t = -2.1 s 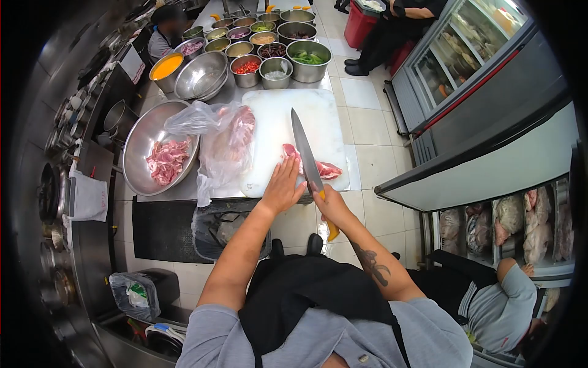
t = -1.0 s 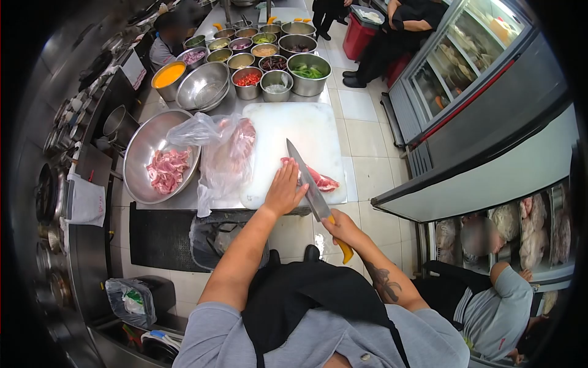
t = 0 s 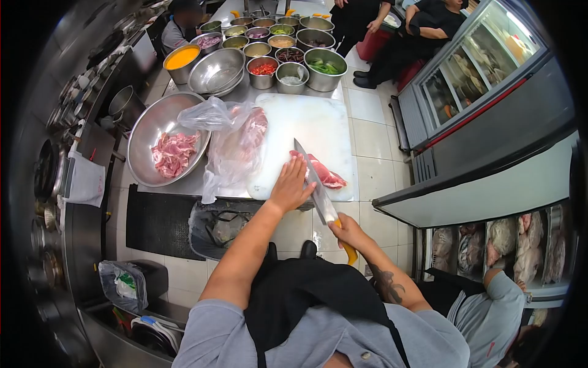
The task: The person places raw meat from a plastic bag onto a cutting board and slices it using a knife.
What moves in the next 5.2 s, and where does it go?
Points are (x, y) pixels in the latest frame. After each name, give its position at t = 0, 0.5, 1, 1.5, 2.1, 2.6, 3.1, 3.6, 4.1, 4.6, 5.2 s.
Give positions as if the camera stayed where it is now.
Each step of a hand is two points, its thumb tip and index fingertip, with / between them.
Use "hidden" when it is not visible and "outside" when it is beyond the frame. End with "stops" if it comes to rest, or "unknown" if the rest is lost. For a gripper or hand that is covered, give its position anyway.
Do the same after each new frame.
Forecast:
long knife with yellow handle: (321, 198) (326, 212) (332, 220) (340, 233) (340, 219) (351, 225) (351, 226) (348, 221) (348, 218) (330, 181) (335, 194)
thin slice of raw pork: hidden hidden (303, 170) (293, 172) (185, 146) hidden hidden hidden hidden hidden hidden
left hand: (313, 185)/(303, 159) (313, 184)/(303, 159) (304, 179)/(301, 164) (295, 182)/(290, 176) (195, 128)/(189, 129) (264, 179)/(261, 167) (314, 192)/(308, 169) (318, 196)/(312, 171) stops
right hand: (328, 224)/(333, 226) (333, 233)/(339, 234) (342, 243)/(350, 243) (353, 262)/(361, 260) (352, 251)/(358, 249) (360, 255)/(365, 255) (361, 255)/(364, 252) (359, 252)/(363, 232) (359, 250)/(362, 225) (336, 209)/(340, 185) (343, 220)/(345, 198)

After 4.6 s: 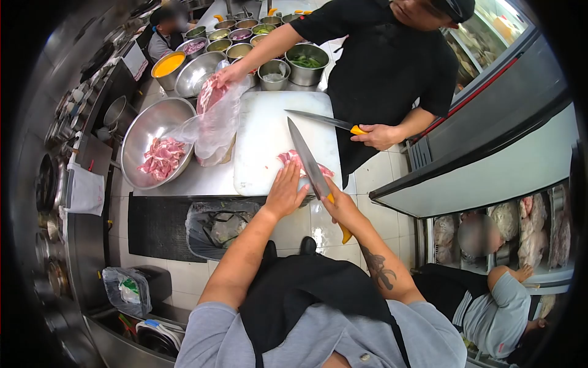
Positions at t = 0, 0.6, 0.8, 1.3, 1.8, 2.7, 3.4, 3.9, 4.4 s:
long knife with yellow handle: (314, 173) (320, 186) (311, 171) (328, 208) (327, 200) (317, 196) (309, 185) (326, 213) (329, 218)
left hand: (306, 187)/(297, 163) (306, 187)/(296, 163) (305, 187)/(295, 164) (306, 189)/(294, 165) (308, 182)/(295, 158) (306, 188)/(293, 163) (306, 186)/(293, 162) (296, 174)/(288, 163) (278, 167)/(272, 167)
right hand: (322, 200)/(325, 176) (330, 211)/(331, 188) (318, 195)/(321, 172) (341, 236)/(342, 212) (340, 226)/(340, 202) (330, 225)/(330, 201) (316, 211)/(319, 187) (339, 237)/(339, 212) (349, 250)/(347, 224)

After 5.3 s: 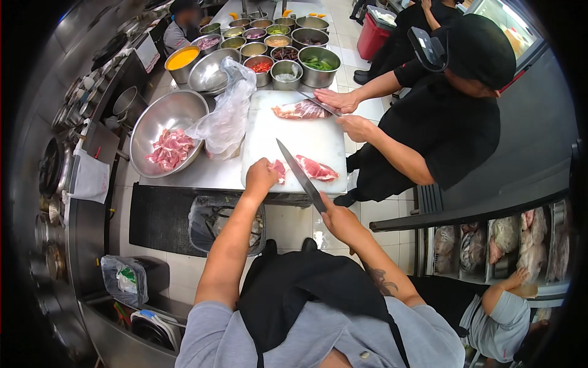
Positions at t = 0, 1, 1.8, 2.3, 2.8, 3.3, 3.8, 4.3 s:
long knife with yellow handle: (309, 187) (328, 221) (326, 221) (332, 212) (350, 204) (347, 193) (325, 207) (323, 210)
small piece of raw pork: (316, 168) (316, 168) (316, 168) (316, 168) (313, 170) (306, 165) (292, 166) (293, 166)
thin slice of raw pork: (277, 171) (252, 156) (261, 147) (162, 137) hidden hidden hidden hidden
left hand: (274, 170)/(269, 168) (254, 157)/(248, 159) (259, 152)/(260, 152) (159, 129)/(156, 128) (307, 177)/(301, 160) (296, 167)/(293, 159) (284, 178)/(283, 164) (284, 172)/(283, 164)
right hand: (324, 217)/(324, 193) (347, 251)/(346, 227) (345, 251)/(344, 227) (351, 248)/(353, 227) (363, 245)/(369, 224) (360, 239)/(366, 217) (343, 240)/(344, 218) (343, 245)/(344, 222)

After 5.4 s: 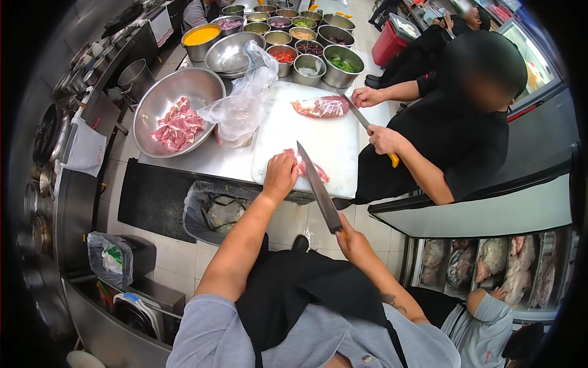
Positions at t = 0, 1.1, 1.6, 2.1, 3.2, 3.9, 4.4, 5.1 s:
long knife with yellow handle: (324, 201) (328, 209) (310, 173) (324, 208) (318, 198) (331, 206) (317, 155) (312, 162)
thin slice of raw pork: hidden hidden hidden (291, 160) (278, 156) (174, 100) hidden hidden
left hand: (296, 168)/(295, 164) (293, 169)/(294, 165) (293, 168)/(293, 165) (296, 167)/(291, 161) (276, 159)/(270, 156) (170, 104)/(161, 92) (303, 169)/(302, 162) (305, 169)/(300, 165)
right hand: (337, 236)/(341, 213) (341, 237)/(342, 218) (318, 199)/(320, 179) (337, 235)/(338, 213) (334, 230)/(335, 206) (349, 241)/(351, 220) (326, 187)/(332, 165) (320, 199)/(326, 176)

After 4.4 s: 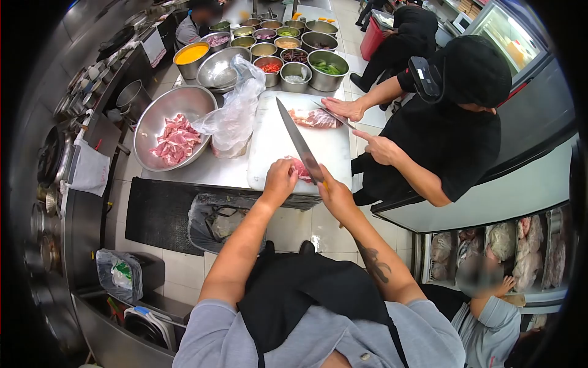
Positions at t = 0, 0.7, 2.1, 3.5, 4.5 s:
long knife with yellow handle: (307, 156) (304, 164) (304, 176) (325, 211) (340, 201)
thin slice of raw pork: hidden hidden (289, 164) (268, 165) hidden
left hand: (295, 172)/(293, 165) (298, 172)/(292, 168) (290, 164)/(284, 166) (261, 160)/(259, 161) (238, 140)/(236, 142)
right hand: (319, 187)/(323, 165) (315, 199)/(318, 177) (319, 208)/(320, 185) (346, 242)/(344, 220) (357, 236)/(359, 214)

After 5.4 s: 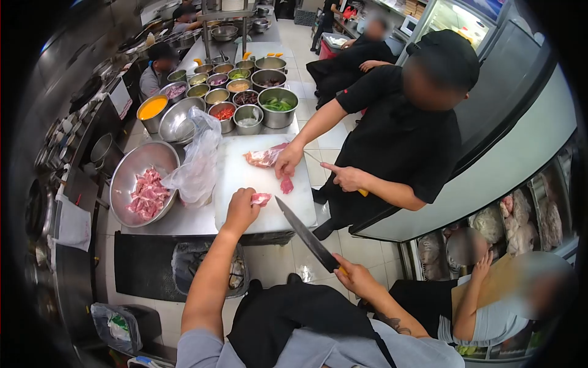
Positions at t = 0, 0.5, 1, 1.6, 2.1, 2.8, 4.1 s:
long knife with yellow handle: (314, 244) (307, 244) (306, 248) (296, 248) (294, 246) (258, 208) (258, 216)
small piece of raw pork: (260, 199) (254, 213) (240, 194) (245, 208) (249, 208) stops
left hand: (256, 204)/(255, 197) (252, 220)/(256, 206) (242, 201)/(240, 193) (244, 209)/(240, 198) (251, 206)/(248, 203) (251, 206)/(248, 208) (247, 202)/(243, 202)
right hand: (336, 274)/(335, 254) (327, 275)/(328, 255) (326, 279)/(327, 259) (320, 277)/(320, 258) (316, 273)/(315, 255) (273, 231)/(275, 215) (274, 240)/(276, 225)

